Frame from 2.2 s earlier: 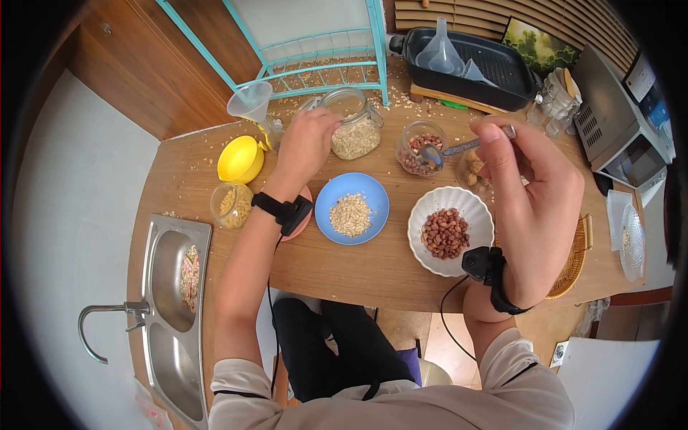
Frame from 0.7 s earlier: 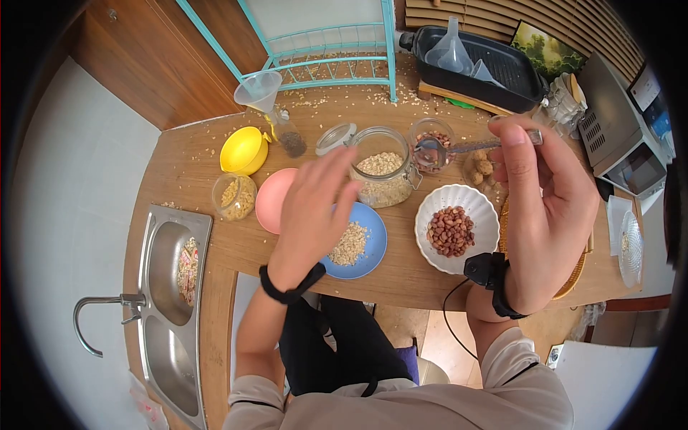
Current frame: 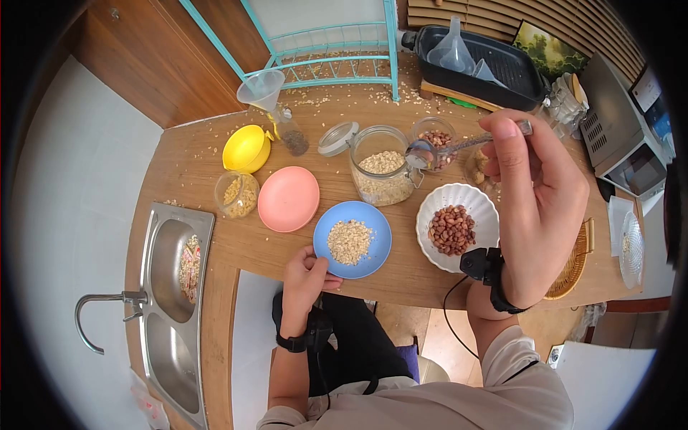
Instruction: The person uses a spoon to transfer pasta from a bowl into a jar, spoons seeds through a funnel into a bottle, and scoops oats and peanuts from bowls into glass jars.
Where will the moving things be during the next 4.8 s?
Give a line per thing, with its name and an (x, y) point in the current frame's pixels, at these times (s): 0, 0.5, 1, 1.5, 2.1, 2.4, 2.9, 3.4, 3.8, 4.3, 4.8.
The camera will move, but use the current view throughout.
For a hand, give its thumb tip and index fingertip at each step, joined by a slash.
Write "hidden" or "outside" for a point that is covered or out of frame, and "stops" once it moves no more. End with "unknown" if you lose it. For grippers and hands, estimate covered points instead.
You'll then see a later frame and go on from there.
blue plastic bowl: (353, 239) (326, 249) (332, 120) (370, 82) (372, 100) (377, 103) (375, 100) (366, 103) (362, 101) (358, 103) (353, 104)
metal spoon: (469, 143) (477, 137) (480, 97) (457, 81) (432, 93) (427, 96) (424, 101) (420, 107) (416, 113) (416, 119) (417, 125)
left hand: (324, 256)/(323, 250) (296, 271)/(302, 258) (284, 143)/(301, 133) (319, 82)/(337, 90) (330, 91)/(344, 98) (337, 95)/(351, 102) (337, 93)/(350, 101) (328, 90)/(342, 92) (328, 90)/(339, 93) (323, 88)/(333, 95) (319, 86)/(331, 96)
right hand: (503, 122)/(494, 127) (534, 117)/(506, 120) (554, 112)/(540, 98) (512, 90)/(504, 79) (471, 87)/(468, 84) (455, 95)/(448, 93) (444, 103)/(436, 99) (433, 114)/(428, 108) (430, 112)/(427, 112) (428, 117)/(431, 117) (429, 121)/(434, 127)

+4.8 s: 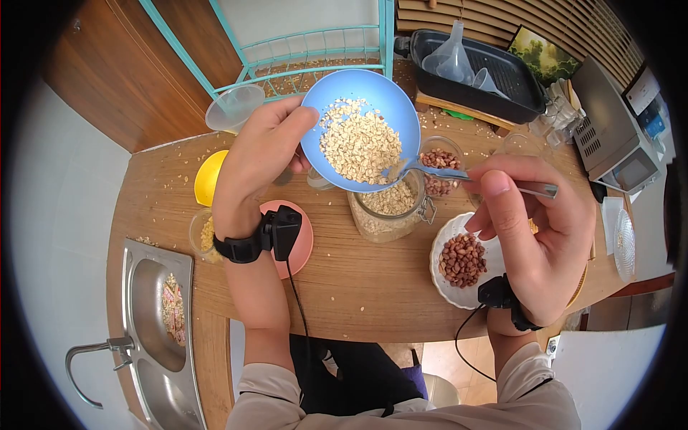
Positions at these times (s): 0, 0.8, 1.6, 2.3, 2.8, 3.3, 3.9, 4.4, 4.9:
metal spoon: (469, 176) (480, 170) (466, 171) (472, 179) (457, 183) (457, 186) (450, 182) (450, 187) (454, 186)
left hand: (314, 108)/(328, 119) (318, 106)/(325, 119) (327, 99)/(331, 123) (324, 98)/(327, 118) (325, 96)/(328, 117) (322, 95)/(327, 118) stops
right hand: (491, 176)/(486, 177) (511, 168)/(500, 165) (480, 178)/(476, 173) (489, 184)/(486, 184) (469, 187)/(465, 185) (477, 191)/(474, 192) (469, 190)/(466, 187) (463, 197)/(464, 197) (476, 196)/(471, 191)

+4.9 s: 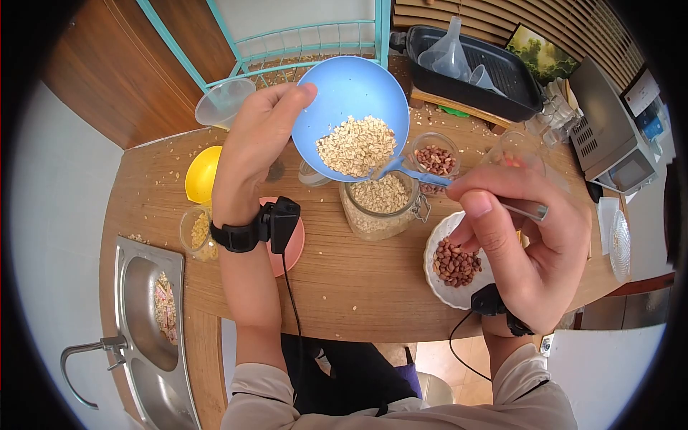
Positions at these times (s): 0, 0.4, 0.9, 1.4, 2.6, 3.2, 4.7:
metal spoon: (451, 184) (457, 163) (454, 173) (459, 177) (447, 184) (459, 170) (443, 175)
right hand: (474, 195)/(469, 189) (478, 174)/(469, 169) (468, 181)/(468, 180) (478, 185)/(475, 184) (461, 190)/(458, 190) (478, 179)/(472, 177) (457, 184)/(454, 181)

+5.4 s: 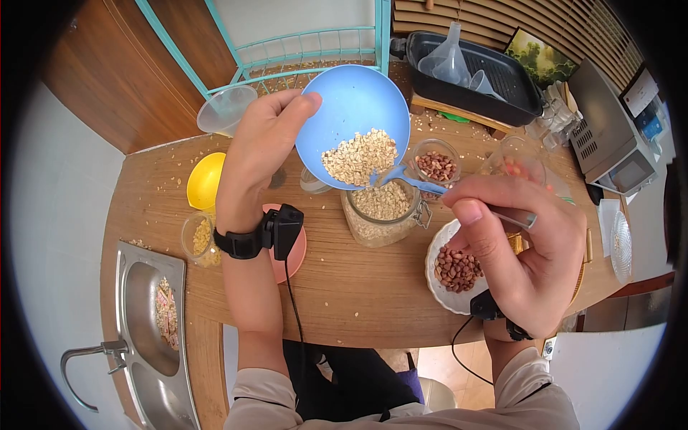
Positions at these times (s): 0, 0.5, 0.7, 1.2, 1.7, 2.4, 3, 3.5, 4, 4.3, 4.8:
metal spoon: (447, 191) (440, 187) (431, 189) (438, 194) (454, 193) (456, 172) (454, 183) (459, 180) (449, 176) (448, 185) (454, 188)
right hand: (461, 204)/(463, 200) (459, 198)/(455, 194) (447, 207)/(443, 200) (455, 208)/(452, 204) (472, 202)/(469, 200) (474, 180)/(469, 177) (472, 190)/(468, 187) (479, 188)/(472, 187) (465, 185)/(459, 178) (464, 194)/(457, 191) (478, 194)/(472, 197)

